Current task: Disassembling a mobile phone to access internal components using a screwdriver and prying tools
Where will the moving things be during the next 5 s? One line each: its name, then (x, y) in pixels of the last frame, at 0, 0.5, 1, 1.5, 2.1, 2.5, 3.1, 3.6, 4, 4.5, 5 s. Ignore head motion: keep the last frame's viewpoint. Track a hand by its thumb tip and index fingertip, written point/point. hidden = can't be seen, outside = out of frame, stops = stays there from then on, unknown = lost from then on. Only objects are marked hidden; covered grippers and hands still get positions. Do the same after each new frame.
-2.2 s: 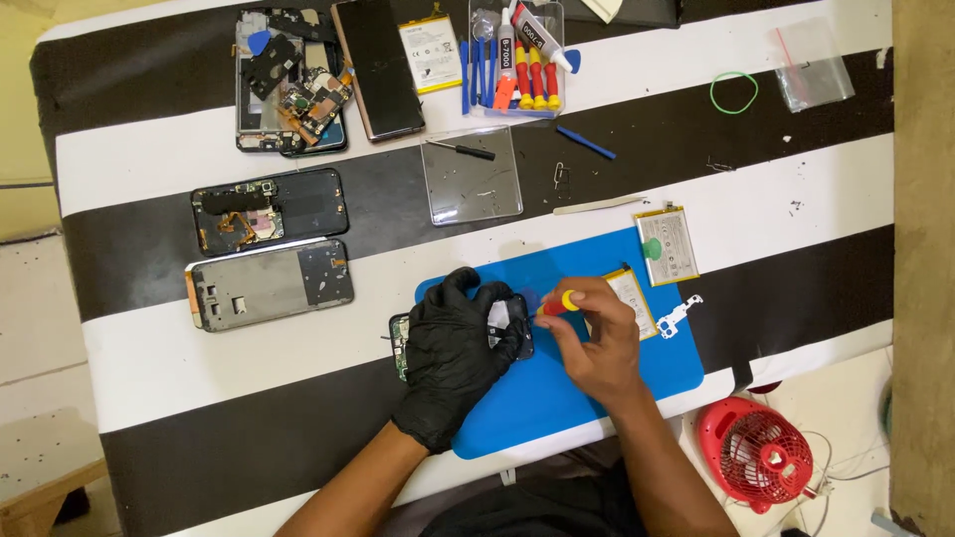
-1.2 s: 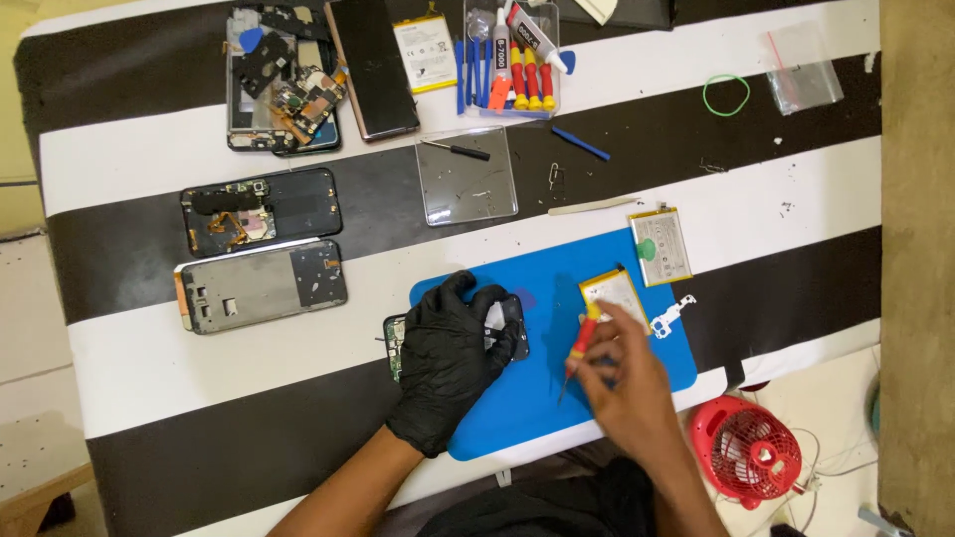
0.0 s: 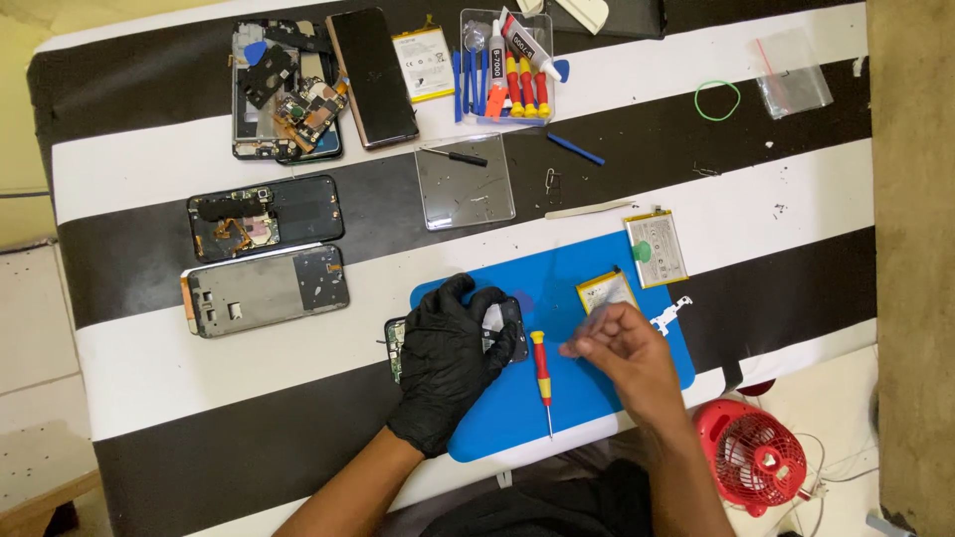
metal tweezers: (594, 316) (568, 284) (559, 282) (559, 284) (559, 283) (561, 285) (564, 288) (564, 303) (559, 308) (559, 314) (576, 317)
left hand: (509, 320)/(491, 292) (508, 320)/(486, 289) (508, 322)/(483, 288) (512, 320)/(484, 283) (512, 324)/(481, 283) (516, 323)/(480, 278) (518, 325)/(478, 277) (519, 325)/(477, 275) (519, 325)/(473, 273) stops
right hand: (578, 344)/(586, 329) (547, 303)/(556, 288) (542, 296)/(546, 290) (539, 295)/(544, 298) (537, 294)/(545, 296) (539, 295)/(545, 297) (540, 298)/(548, 303) (540, 303)/(543, 308) (542, 305)/(543, 310) (541, 304)/(543, 312) (554, 317)/(560, 318)

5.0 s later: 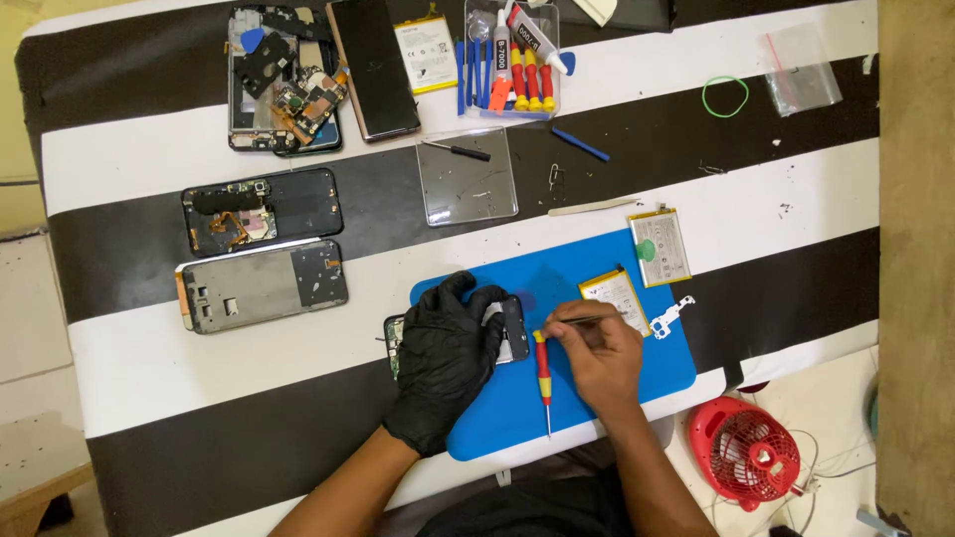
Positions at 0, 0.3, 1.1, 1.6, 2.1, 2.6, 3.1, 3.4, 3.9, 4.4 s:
metal tweezers: (577, 319) (600, 350) (596, 350) (600, 347) (605, 348) (611, 333) (621, 323) (611, 333) (601, 333) (587, 333)
left hand: (520, 327)/(467, 269) (514, 338)/(483, 278) (523, 363)/(506, 287) (525, 371)/(510, 293) unknown
right hand: (555, 320)/(561, 320) (552, 349)/(566, 345) (551, 346)/(562, 342) (551, 344)/(557, 337) (552, 347)/(555, 337) (559, 332)/(565, 322) (576, 328)/(578, 322) (573, 354)/(589, 369) (531, 321)/(522, 312) (525, 317)/(518, 315)

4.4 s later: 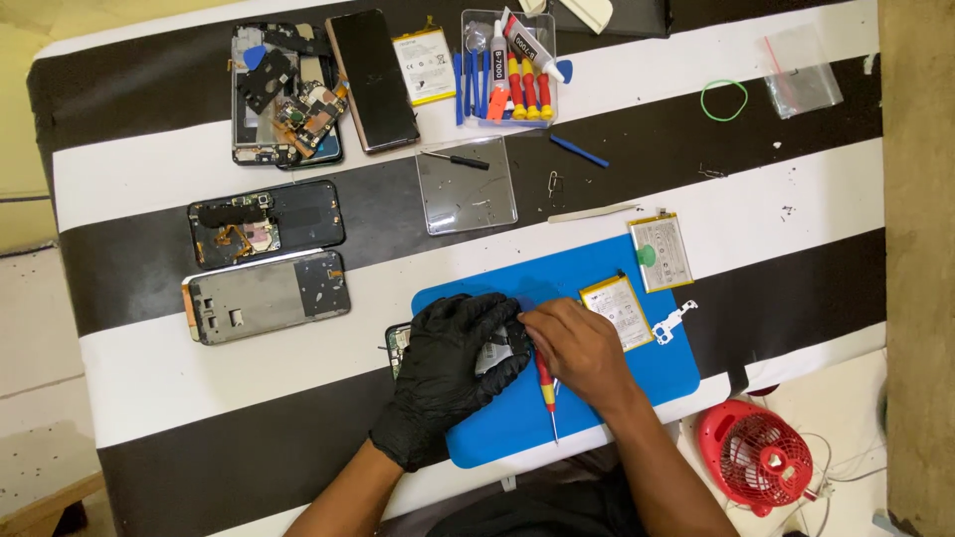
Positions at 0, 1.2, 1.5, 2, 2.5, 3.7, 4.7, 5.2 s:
black phone speaker module: (518, 333) (527, 335) (524, 331) (520, 332) (515, 331) (498, 312) (483, 305) (489, 307)
right hand: (524, 321)/(517, 319) (530, 352)/(533, 353) (526, 347)/(529, 349) (528, 345)/(521, 349) (526, 348)/(519, 349) (606, 305)/(599, 297) (602, 341)/(633, 306) (607, 349)/(656, 298)

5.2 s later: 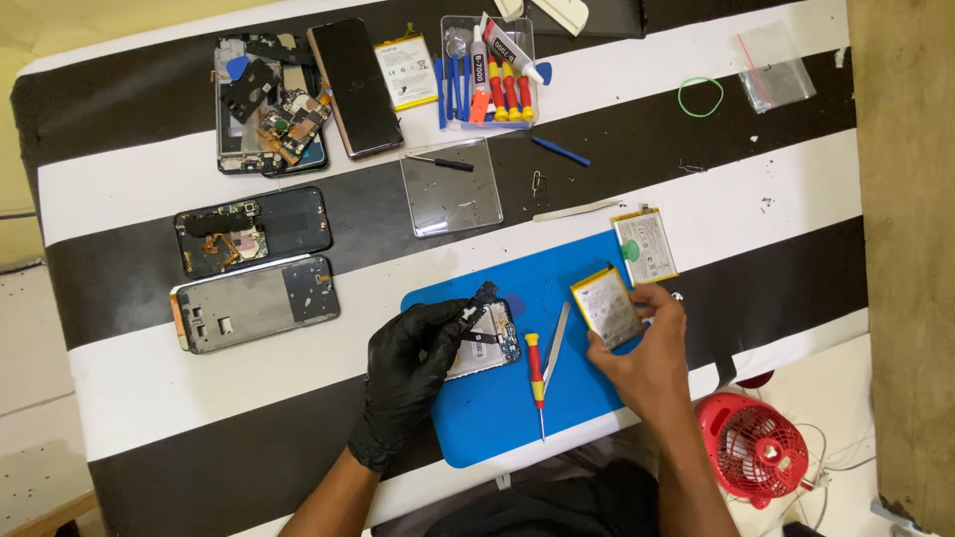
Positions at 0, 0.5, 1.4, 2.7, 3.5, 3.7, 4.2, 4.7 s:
white battery with yellow edges: (607, 309) (627, 308) (621, 307) (611, 297) (603, 290) (603, 290) (602, 285) (598, 283)
right hand: (596, 342)/(642, 290) (611, 339)/(660, 293) (627, 312)/(641, 298) (607, 297)/(615, 290) (590, 303)/(602, 281) (598, 306)/(606, 286) (589, 309)/(587, 304) (589, 307)/(586, 302)

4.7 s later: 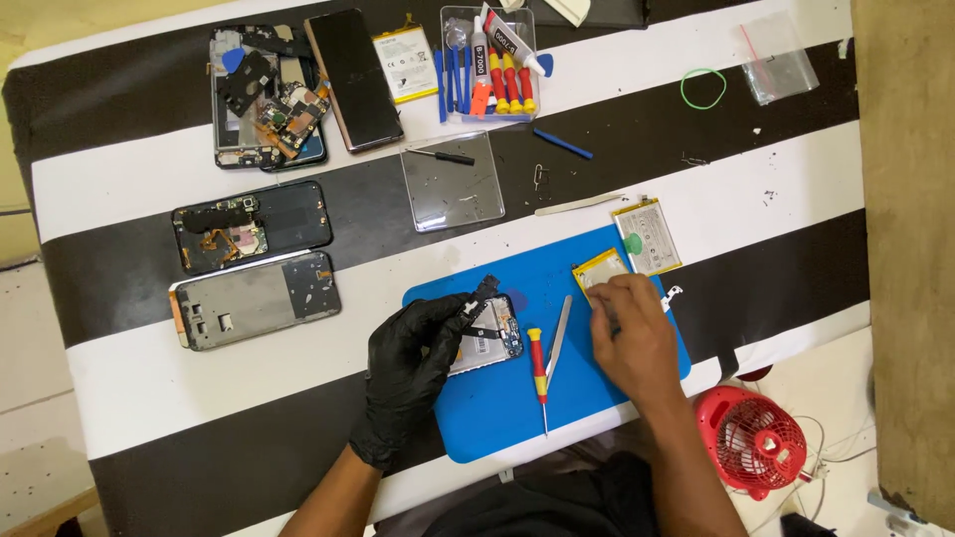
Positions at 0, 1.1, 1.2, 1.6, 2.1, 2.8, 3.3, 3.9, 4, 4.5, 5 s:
black phone speaker module: (477, 300) (481, 301) (482, 301) (481, 302) (480, 303) (471, 292) (571, 351) (591, 315) (588, 318) (537, 337) (518, 343)
left hand: (460, 320)/(454, 299) (467, 323)/(463, 299) (466, 322)/(461, 298) (466, 322)/(465, 301) (465, 323)/(465, 298) (453, 311)/(458, 294) (511, 366)/(508, 353) (459, 318)/(460, 309) (468, 326)/(456, 306) (511, 354)/(511, 321) (498, 350)/(509, 334)
right hand: (592, 302)/(589, 298) (595, 314)/(570, 299) (598, 313)/(575, 299) (598, 319)/(570, 299) (593, 319)/(569, 292) (599, 324)/(662, 274) (581, 342)/(583, 335) (610, 323)/(601, 307) (602, 325)/(595, 309) (549, 346)/(542, 327) (534, 351)/(526, 338)

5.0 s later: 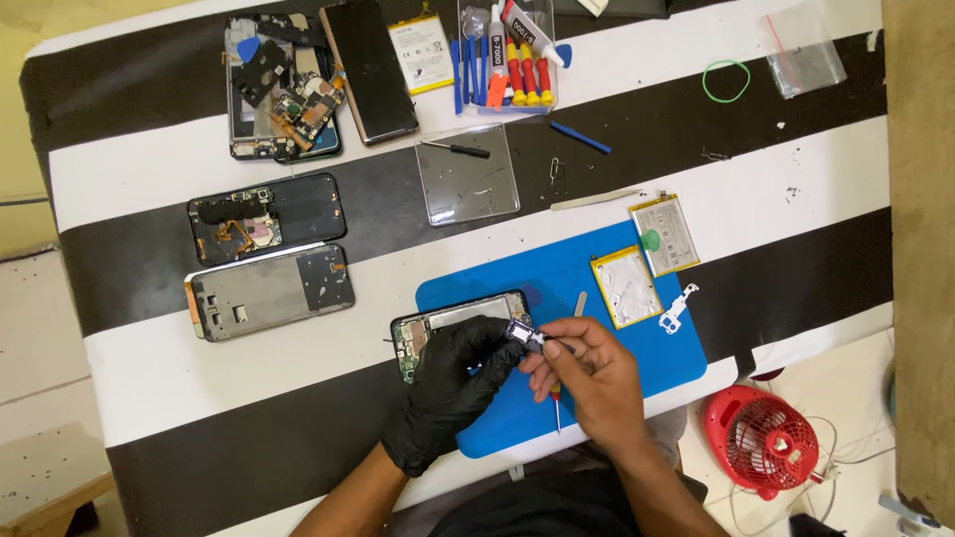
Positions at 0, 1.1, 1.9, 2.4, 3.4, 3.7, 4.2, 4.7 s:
black phone speaker module: (533, 339) (531, 345) (531, 344) (556, 320) (574, 311) (541, 327) (533, 329) (539, 354)
left hand: (513, 345)/(524, 329) (500, 339)/(514, 329) (492, 337)/(515, 325) (480, 319)/(492, 314) (464, 308)/(476, 289) (511, 323)/(506, 292) (522, 339)/(519, 314) (498, 351)/(519, 336)
right hand: (549, 346)/(541, 334) (538, 354)/(533, 337) (539, 349)/(531, 337) (571, 327)/(564, 313) (590, 317)/(581, 298) (561, 329)/(548, 318) (563, 332)/(548, 297) (561, 374)/(555, 343)

